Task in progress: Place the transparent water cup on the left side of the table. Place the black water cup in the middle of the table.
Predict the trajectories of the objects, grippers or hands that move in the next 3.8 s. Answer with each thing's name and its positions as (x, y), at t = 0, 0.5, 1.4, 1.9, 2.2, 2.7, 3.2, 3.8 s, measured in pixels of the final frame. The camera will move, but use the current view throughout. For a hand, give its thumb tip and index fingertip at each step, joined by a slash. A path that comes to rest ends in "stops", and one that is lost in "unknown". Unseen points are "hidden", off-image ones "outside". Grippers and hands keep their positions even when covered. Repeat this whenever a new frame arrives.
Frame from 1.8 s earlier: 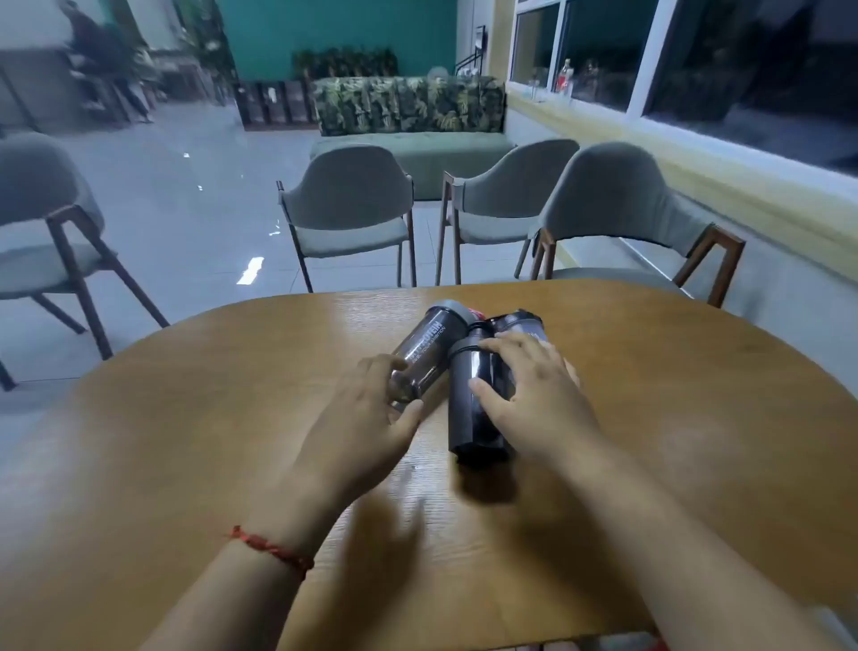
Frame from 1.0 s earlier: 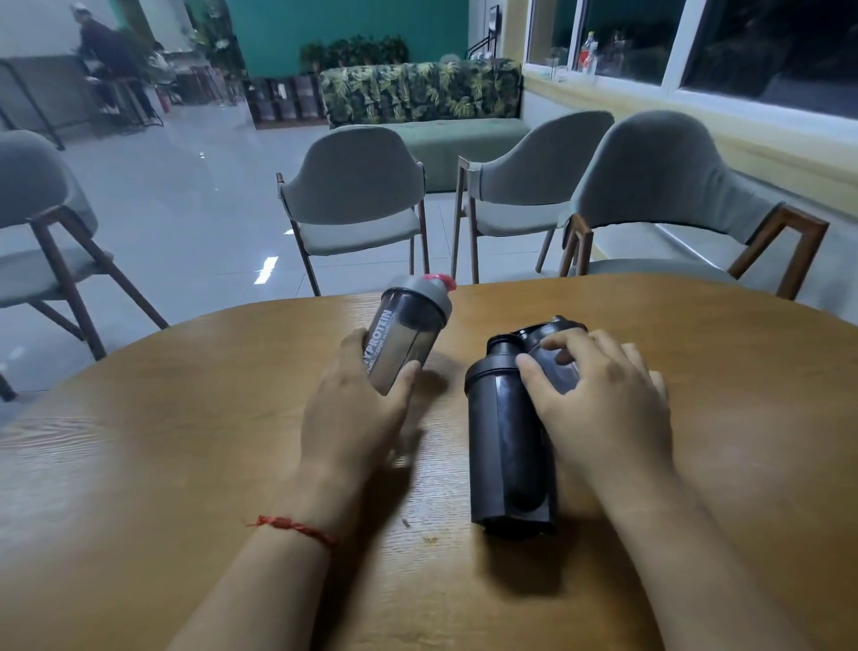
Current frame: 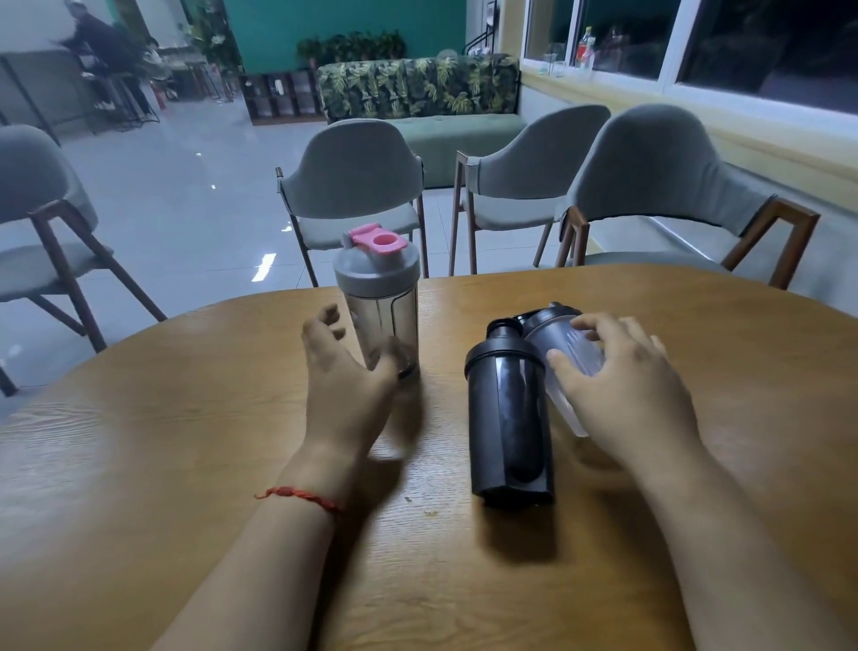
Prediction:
transparent shaker cup with gray and pink lid: (382, 306) (382, 306) (382, 306) (382, 306) (382, 306) (382, 306) (383, 302) (313, 314)
black shaker cup: (508, 417) (507, 413) (479, 339) (478, 329) (486, 325) stops
white shaker cup with black lid: (568, 362) (574, 364) (593, 323) (583, 344) stops
left hand: (393, 339)/(337, 309) (539, 395)/(472, 373) (503, 377)/(450, 319) (479, 381)/(435, 318) (467, 371)/(436, 329) (359, 326)/(338, 314) (414, 343)/(365, 309) (361, 339)/(305, 328)
right hand: (556, 352)/(571, 329) (551, 363)/(588, 332) (572, 362)/(600, 322) (575, 396)/(574, 332) (602, 382)/(627, 298) (541, 379)/(530, 334) (426, 361)/(415, 332) (406, 385)/(398, 342)

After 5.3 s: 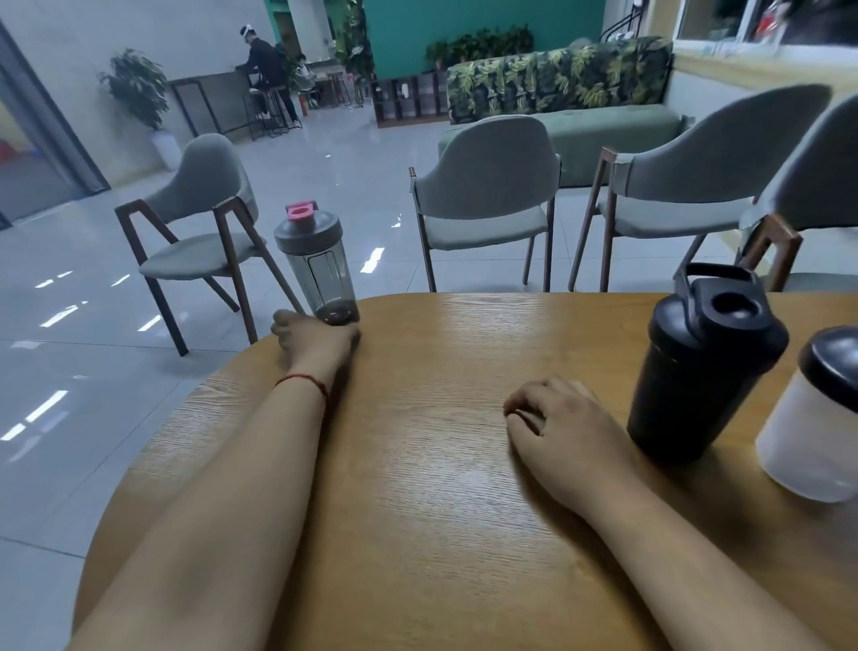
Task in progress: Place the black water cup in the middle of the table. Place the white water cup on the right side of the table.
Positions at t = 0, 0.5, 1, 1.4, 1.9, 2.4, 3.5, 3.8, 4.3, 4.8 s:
black shaker cup: (700, 369) (700, 369) (659, 294) (421, 275) (401, 280) (392, 277) (378, 264) stops
white shaker cup with black lid: (821, 421) (821, 421) (821, 421) (821, 421) (821, 421) (821, 421) (821, 421) (821, 421) (821, 421) (808, 389)
left hand: (368, 321)/(296, 322) (753, 405)/(663, 267) (711, 295)/(643, 207) (450, 266)/(407, 210) (383, 292)/(356, 280) (298, 332)/(292, 332) (304, 334)/(295, 331) (361, 346)/(363, 344) (412, 377)/(412, 380) (413, 377)/(412, 378)

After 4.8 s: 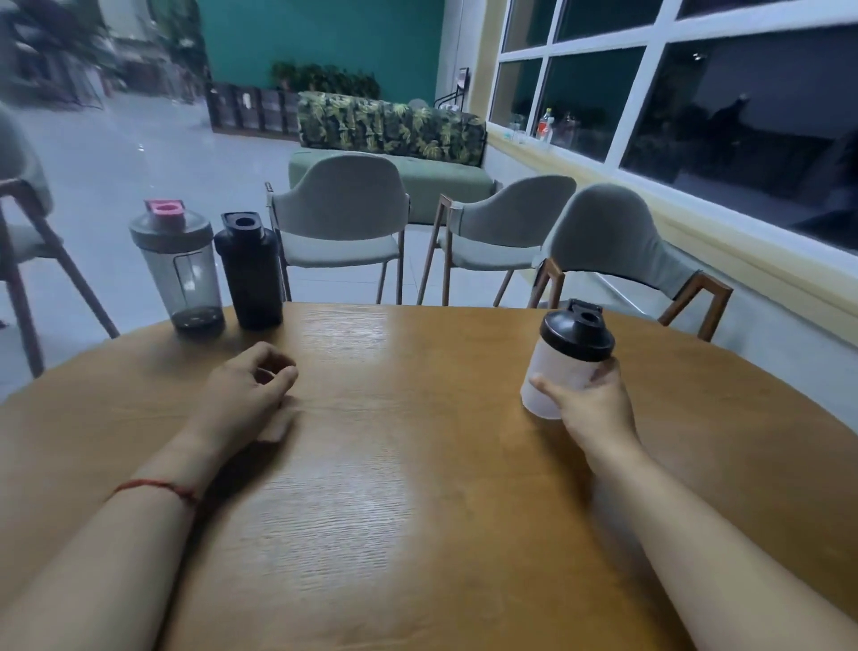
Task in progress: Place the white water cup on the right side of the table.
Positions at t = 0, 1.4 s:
white shaker cup with black lid: (564, 362) (317, 280)
left hand: (294, 372)/(294, 373) (264, 359)/(260, 360)
right hand: (530, 376)/(582, 350) (290, 305)/(326, 280)

